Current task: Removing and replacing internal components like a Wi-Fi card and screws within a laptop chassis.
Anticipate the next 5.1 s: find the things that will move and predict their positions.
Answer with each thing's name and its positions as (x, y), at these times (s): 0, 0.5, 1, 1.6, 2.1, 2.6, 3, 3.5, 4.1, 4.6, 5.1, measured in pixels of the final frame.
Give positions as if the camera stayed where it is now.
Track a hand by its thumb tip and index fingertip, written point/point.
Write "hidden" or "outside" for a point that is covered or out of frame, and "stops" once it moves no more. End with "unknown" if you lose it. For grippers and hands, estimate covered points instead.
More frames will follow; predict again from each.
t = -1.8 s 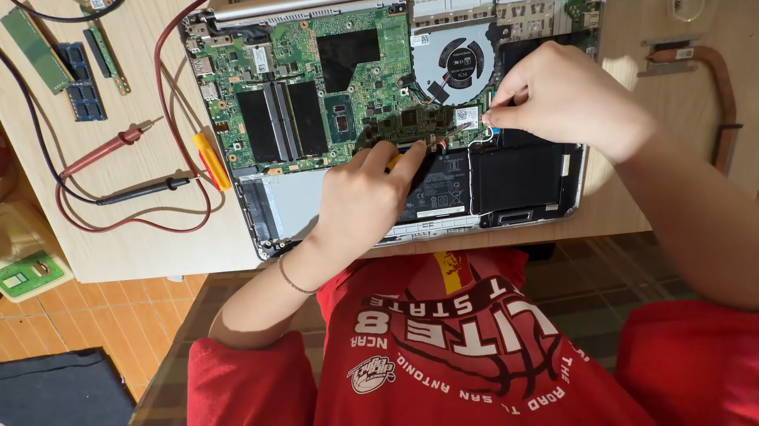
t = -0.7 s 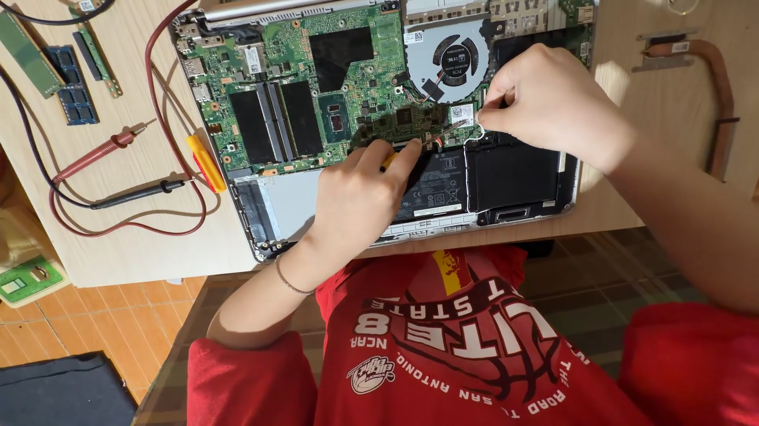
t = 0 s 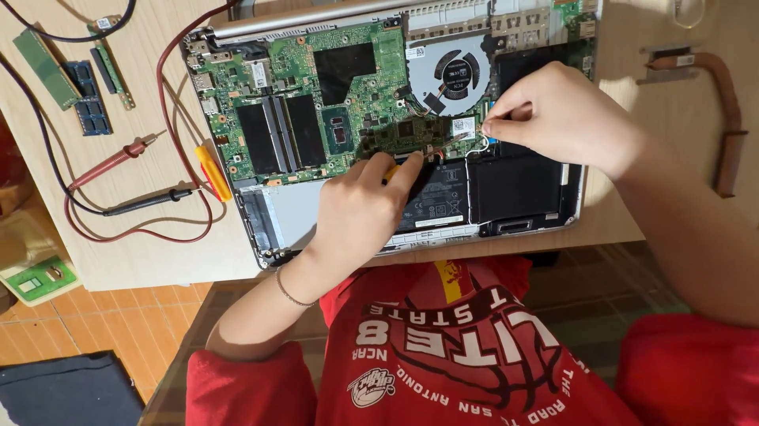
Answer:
yellow and blue handled screwdriver: (401, 167) (399, 167) (398, 167) (397, 167) (398, 166) (397, 166) (398, 166) (379, 160) (354, 153) stops
white antenna wire: (471, 154) (470, 152) (469, 151) (467, 152) (469, 151) (468, 150) (469, 150) (470, 149) (463, 160) (458, 178) (459, 184)
left hand: (389, 183)/(416, 152) (387, 184)/(413, 149) (384, 180)/(411, 148) (385, 179)/(411, 147) (389, 177)/(413, 148) (388, 177)/(412, 148) (392, 175)/(414, 147) (403, 171)/(412, 151) (437, 152)/(447, 116) (449, 152)/(459, 124) (451, 151)/(460, 121)
right hand: (488, 131)/(490, 119) (486, 132)/(494, 119) (489, 131)/(497, 118) (487, 133)/(497, 120) (485, 130)/(493, 116) (485, 129)/(491, 116) (485, 129)/(491, 116) (484, 129)/(490, 116) (499, 144)/(498, 136) (496, 157)/(498, 151) (488, 151)/(482, 139)

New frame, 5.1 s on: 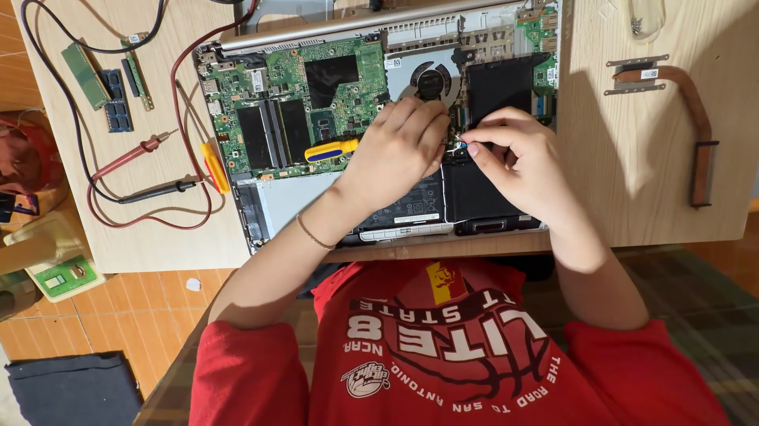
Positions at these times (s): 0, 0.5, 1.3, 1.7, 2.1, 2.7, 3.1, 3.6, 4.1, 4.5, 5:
Wi-Fi card with white label: hidden hidden (444, 147) (449, 151) (453, 152) stops
left hand: (436, 147)/(442, 117) (440, 141)/(447, 115) (437, 147)/(442, 130) (441, 151)/(444, 137) (443, 154)/(445, 140) stops

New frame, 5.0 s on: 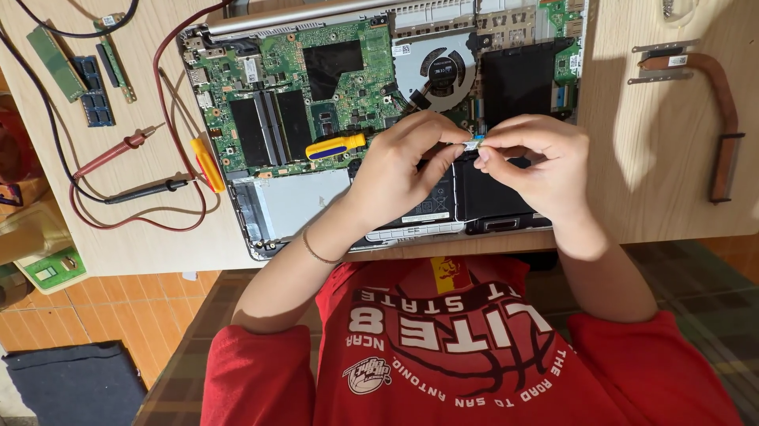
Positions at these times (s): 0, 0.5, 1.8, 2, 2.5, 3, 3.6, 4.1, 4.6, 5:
Wi-Fi card with white label: (470, 144) (470, 144) (475, 153) (473, 146) (469, 123) (472, 104) stops
white antenna wire: (454, 179) (454, 179) (452, 186) (451, 178) (450, 149) (448, 194) stops
left hand: (458, 151)/(462, 139) (459, 152)/(463, 140) (460, 160)/(467, 150) (463, 151)/(467, 138) (463, 115)/(458, 100) (442, 128)/(441, 115) (464, 148)/(455, 137) (451, 167)/(470, 141) (461, 145)/(454, 129) (460, 138)/(461, 130)
right hand: (481, 149)/(483, 140) (481, 146)/(485, 137) (478, 155)/(492, 151) (475, 153)/(485, 145) (490, 128)/(477, 119) (481, 109)/(481, 104) (484, 109)/(488, 101) stops

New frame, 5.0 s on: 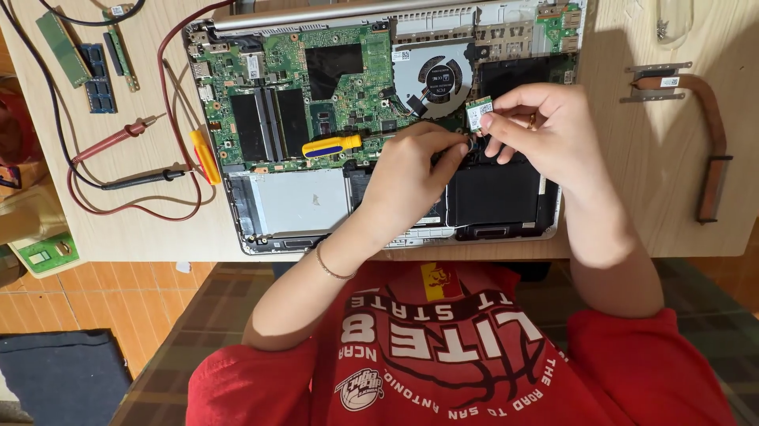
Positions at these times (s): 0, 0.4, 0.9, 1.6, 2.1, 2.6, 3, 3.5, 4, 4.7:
Wi-Fi card with white label: (479, 114) (479, 114) (478, 113) (477, 123) (474, 125) stops
left hand: (462, 150)/(463, 142) (466, 153)/(467, 149) (474, 156)/(470, 153) (468, 159)/(465, 148) (469, 159)/(463, 151) (475, 160)/(467, 151) (463, 154)/(467, 149) (470, 157)/(470, 156) stops
right hand: (486, 117)/(485, 115) (488, 116)/(484, 109) (488, 116)/(486, 112) (483, 126)/(483, 128) (482, 130)/(486, 132) (481, 136)/(483, 130) (485, 129)/(485, 125) (488, 128)/(487, 124) (486, 130)/(487, 126) (485, 133)/(487, 131)

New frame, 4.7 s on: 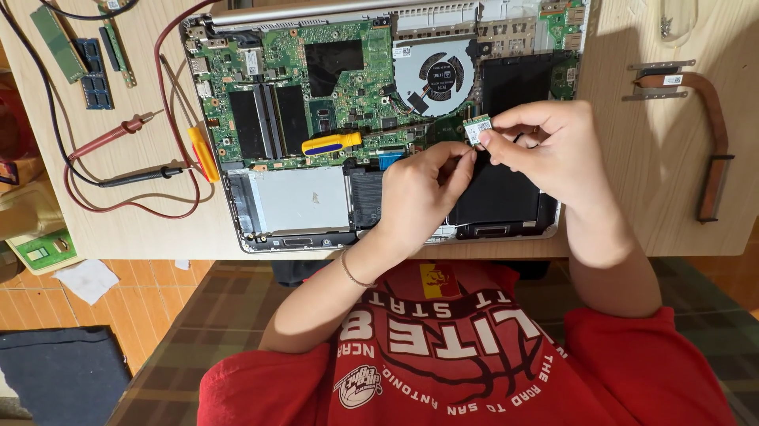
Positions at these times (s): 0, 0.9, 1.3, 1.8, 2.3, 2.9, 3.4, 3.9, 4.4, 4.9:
Wi-Fi card with white label: (478, 129) (478, 134) (477, 135) (473, 134) (474, 134) (483, 120) (483, 120) (490, 125) (457, 140) (459, 132)
left hand: (470, 156)/(467, 154) (471, 157)/(468, 152) (469, 156)/(463, 146) (468, 156)/(463, 152) (468, 156)/(460, 155) (469, 145)/(465, 131) (481, 171)/(469, 158) (480, 161)/(467, 162) (481, 159)/(466, 170) (477, 162)/(465, 163)
right hand: (485, 132)/(487, 130) (487, 140)/(488, 130) (486, 140)/(489, 130) (484, 144)/(484, 130) (483, 142)/(482, 130) (493, 127)/(487, 118) (492, 126)/(491, 119) (495, 132)/(491, 134) (484, 148)/(482, 137) (475, 137)/(473, 128)

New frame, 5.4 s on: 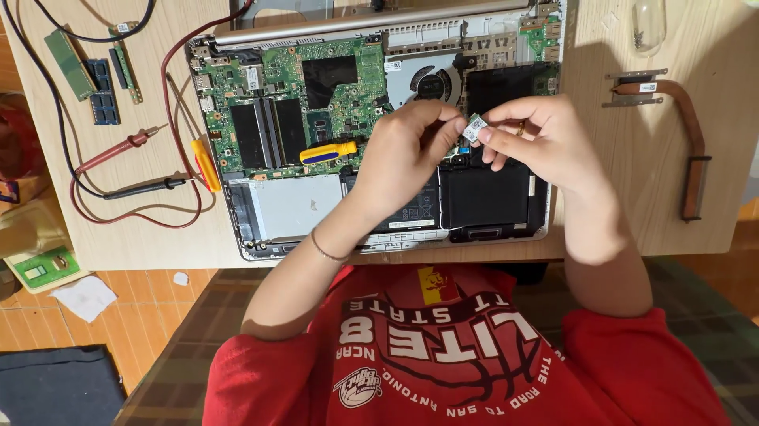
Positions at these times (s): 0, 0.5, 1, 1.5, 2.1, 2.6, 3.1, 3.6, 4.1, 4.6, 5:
Wi-Fi card with white label: (474, 128) (473, 127) (484, 131) (486, 122) (487, 119) (488, 123) (487, 126) (478, 132) (473, 133) (470, 143) (469, 148)
white antenna wire: (439, 176) (439, 162) (435, 178) (450, 157) (442, 205) (442, 205) hidden hidden hidden hidden hidden
left hand: (461, 124)/(453, 116) (473, 113)/(461, 117) (490, 110)/(479, 114) (445, 153)/(443, 144) (459, 165)/(459, 159) (458, 162)/(447, 151) (454, 154)/(461, 150) (458, 157)/(460, 151) (455, 162)/(453, 156) (458, 167)/(451, 165) (458, 169)/(450, 167)
right hand: (485, 134)/(479, 125) (484, 138)/(478, 128) (482, 146)/(483, 141) (483, 140)/(483, 137) (484, 131)/(486, 135) (486, 139)/(485, 141) (486, 140)/(487, 145) (476, 147)/(474, 143) (471, 147)/(476, 142) (470, 154)/(476, 147) (471, 159)/(484, 155)

